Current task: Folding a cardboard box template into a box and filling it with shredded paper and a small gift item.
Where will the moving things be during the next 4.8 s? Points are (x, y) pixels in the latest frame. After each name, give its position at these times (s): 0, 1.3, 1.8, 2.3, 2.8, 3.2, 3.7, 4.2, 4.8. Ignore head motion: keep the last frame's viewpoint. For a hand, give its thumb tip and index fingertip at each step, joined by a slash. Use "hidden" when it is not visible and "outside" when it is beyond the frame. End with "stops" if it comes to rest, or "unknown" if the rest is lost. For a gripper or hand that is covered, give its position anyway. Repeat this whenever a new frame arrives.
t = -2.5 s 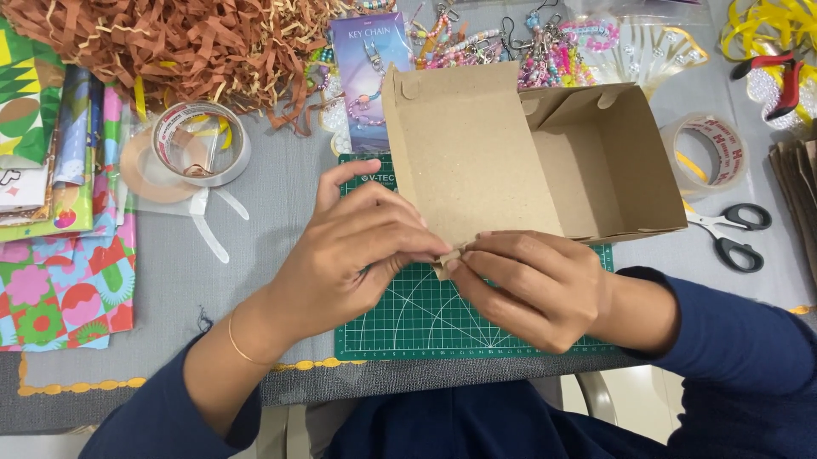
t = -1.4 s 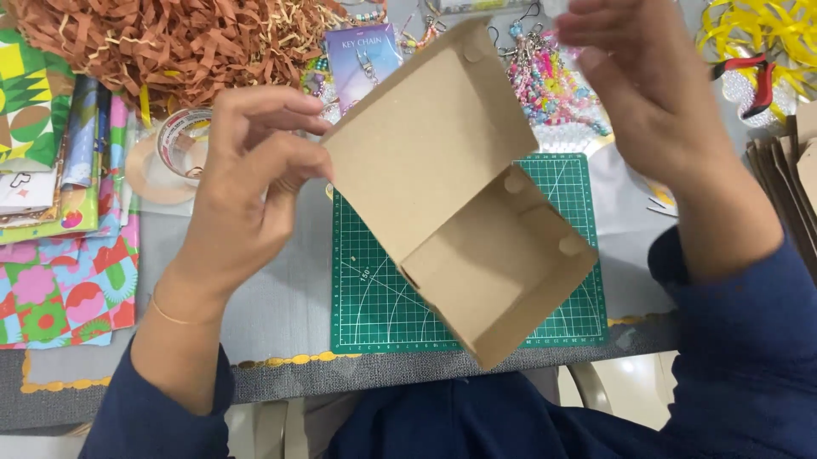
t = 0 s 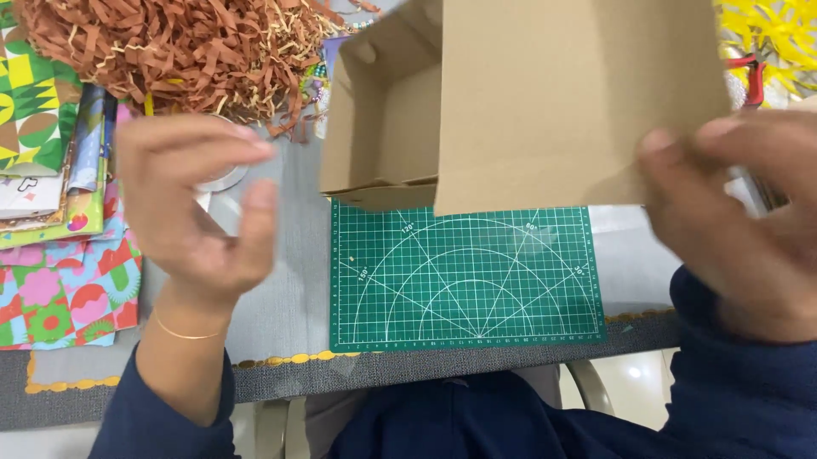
brown cardboard box with hinged lid: (498, 108) (376, 177) (387, 170) (389, 181) (392, 178) (392, 177) (388, 176) (385, 172) (390, 165)
left hand: (267, 174)/(265, 152) (472, 233)/(484, 226) (458, 232)/(475, 234) (500, 271)/(489, 283) (502, 278)/(488, 292) (502, 283)/(484, 295) (501, 281)/(478, 297) (496, 264)/(471, 283) (487, 247)/(479, 235)
right hand: (659, 159)/(664, 155) (521, 244)/(504, 235) (534, 218)/(550, 207) (518, 260)/(511, 247) (510, 264)/(501, 248) (510, 267)/(499, 250) (506, 272)/(492, 255) (501, 258)/(489, 249) (501, 250)/(491, 234)

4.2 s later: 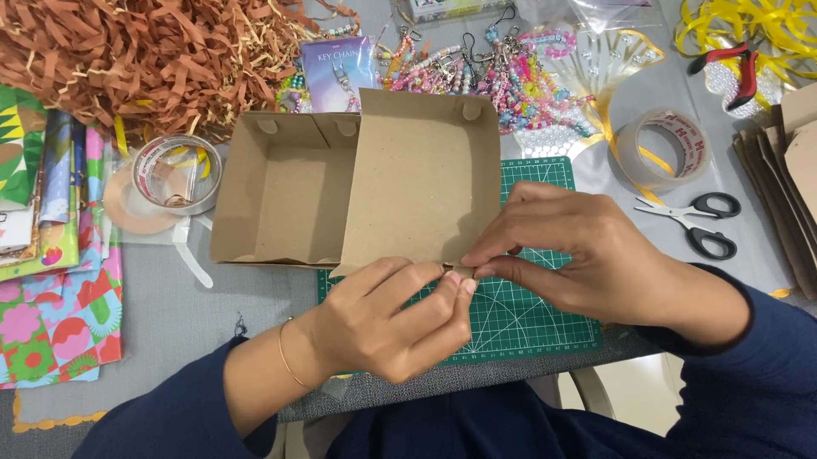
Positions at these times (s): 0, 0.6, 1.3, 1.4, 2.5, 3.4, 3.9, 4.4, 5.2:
brown cardboard box with hinged lid: (360, 185) (365, 178) (409, 156) (407, 177) (417, 191) stops
clump of brown and tan shredded paper: hidden hidden hidden hidden hidden (175, 117) (181, 139) (537, 81) (381, 238)
left hand: (474, 282)/(449, 302) (464, 263)/(455, 251) (395, 200)/(380, 175) (351, 159)/(323, 138) (247, 131)/(223, 80) (259, 112)/(178, 32) (236, 134)/(219, 87) (200, 147)/(214, 100) (205, 118)/(213, 96)
right hand: (479, 274)/(466, 265) (479, 266)/(467, 250) (585, 141)/(528, 148) (586, 102)/(542, 122) (462, 107)/(456, 85) (206, 112)/(190, 112) (266, 77)/(270, 72) (712, 37)/(670, 6) (402, 197)/(381, 210)

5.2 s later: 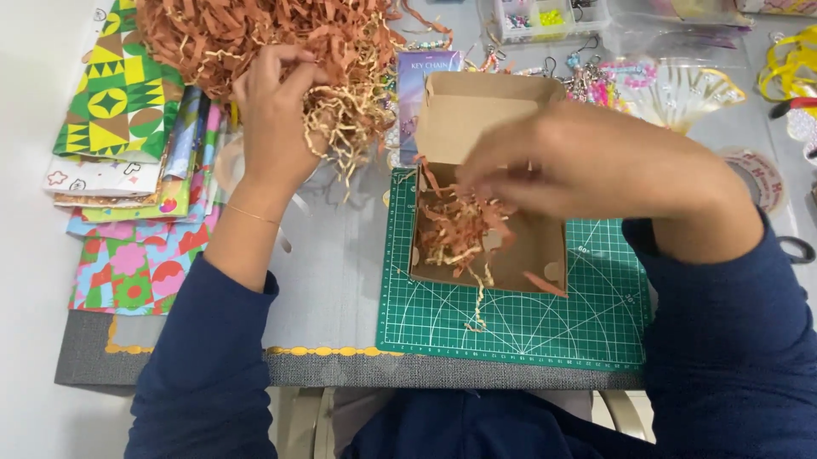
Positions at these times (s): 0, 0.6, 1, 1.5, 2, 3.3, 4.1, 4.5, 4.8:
clump of mostly tan shredded paper: (342, 125) (342, 109) (367, 109) (490, 198) (460, 225) (481, 222) (481, 231) stops
clump of brown and tan shredded paper: hidden hidden hidden hidden hidden hidden (352, 87) (389, 104) (395, 153)
left hand: (314, 108)/(325, 89) (334, 121)/(317, 49) (373, 138)/(353, 89) (341, 128)/(346, 119) (356, 256)/(369, 201) (452, 186)/(466, 171) (336, 111)/(344, 105) (386, 115)/(387, 91) (417, 195)/(417, 71)
right hand: (488, 191)/(465, 202) (358, 117)/(380, 132) (400, 127)/(393, 136) (520, 206)/(510, 221) (477, 237)/(467, 237) (445, 192)/(456, 198) (517, 217)/(496, 183) (437, 181)/(408, 162) (425, 184)/(418, 190)

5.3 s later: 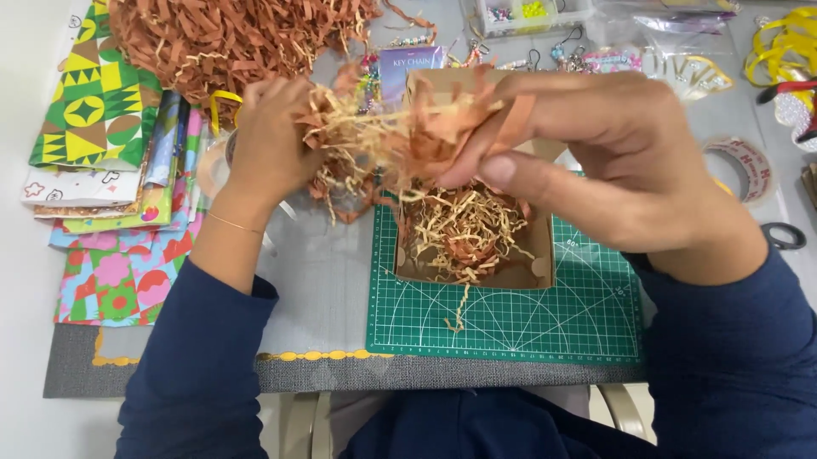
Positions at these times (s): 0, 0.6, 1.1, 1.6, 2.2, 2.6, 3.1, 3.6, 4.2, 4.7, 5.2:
clump of brown and tan shredded paper: (408, 134) (522, 178) (459, 210) (392, 168) (530, 225) (551, 206) (476, 180) (478, 220) (465, 224) (464, 216) (463, 225)
left hand: (331, 147)/(323, 123) (303, 142)/(303, 127) (358, 128)/(337, 103) (368, 176)/(356, 105) (264, 75)/(263, 85) (133, 5)/outside (275, 21)/outside (447, 248)/(453, 232) (423, 245)/(450, 207) (399, 255)/(399, 209) (427, 215)/(445, 204)
right hand: (476, 165)/(455, 177) (614, 195)/(604, 200) (506, 186)/(490, 219) (407, 181)/(436, 191) (587, 218)/(606, 233) (621, 163)/(603, 185) (528, 159)/(511, 164) (519, 218)/(480, 178) (510, 244)/(502, 245) (516, 232)/(480, 183) (499, 239)/(474, 209)

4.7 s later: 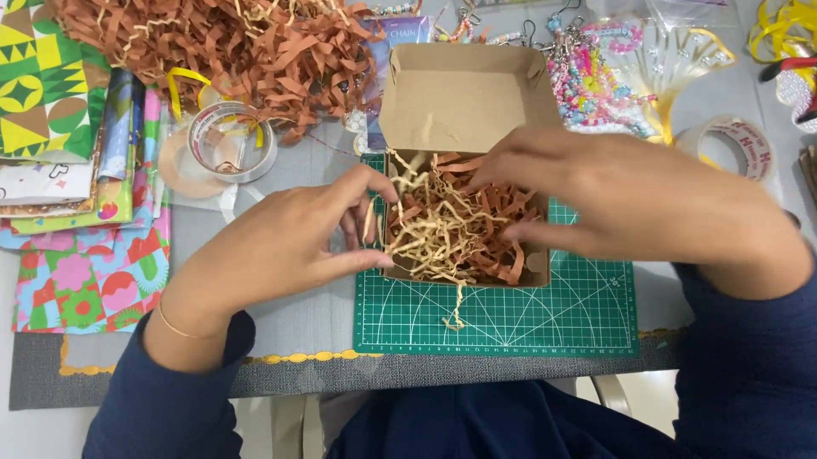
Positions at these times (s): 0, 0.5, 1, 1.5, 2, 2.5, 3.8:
left hand: (390, 264)/(389, 212) (420, 220)/(439, 207) (431, 229)/(429, 229) (424, 216)/(439, 189) (410, 250)/(429, 243) (427, 285)/(407, 258) (416, 258)/(413, 229)
right hand: (516, 237)/(477, 183) (496, 243)/(470, 210) (436, 306)/(460, 316) (514, 193)/(515, 180) (461, 262)/(447, 248) (528, 224)/(464, 215) (522, 225)/(493, 225)

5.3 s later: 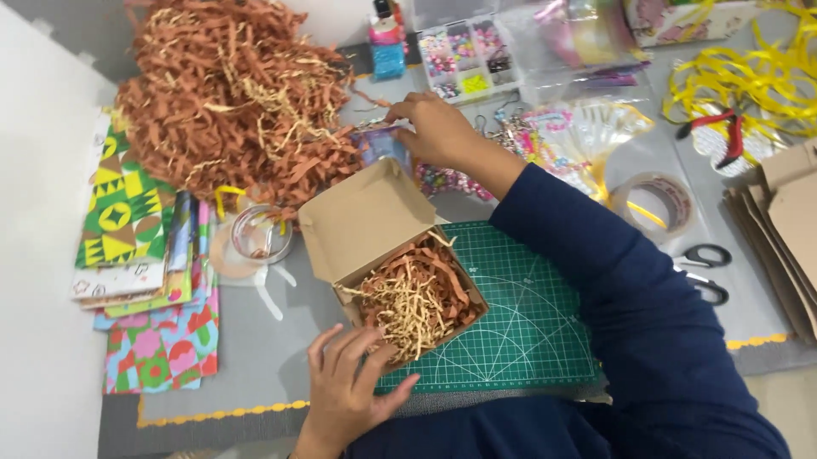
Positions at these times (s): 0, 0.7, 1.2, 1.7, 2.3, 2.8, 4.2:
brown cardboard box with hinged lid: (389, 261) (413, 244) (418, 233) (442, 266) (438, 270) (440, 250) (457, 277)
purple keychain packet: (386, 147) (497, 81) (470, 207) (398, 293) (419, 317) (440, 295) (440, 295)
left hand: (418, 373)/(394, 348) (405, 342)/(410, 340) (383, 330)/(392, 321) (342, 326)/(372, 332) (385, 338)/(368, 308) (417, 349)/(394, 325) (372, 267)/(387, 245)
right hand: (394, 133)/(389, 124) (562, 35)/(565, 45) (505, 138)/(505, 134) (365, 249)/(364, 262) (385, 260)/(399, 275) (470, 196)/(472, 192) (512, 254)/(501, 234)

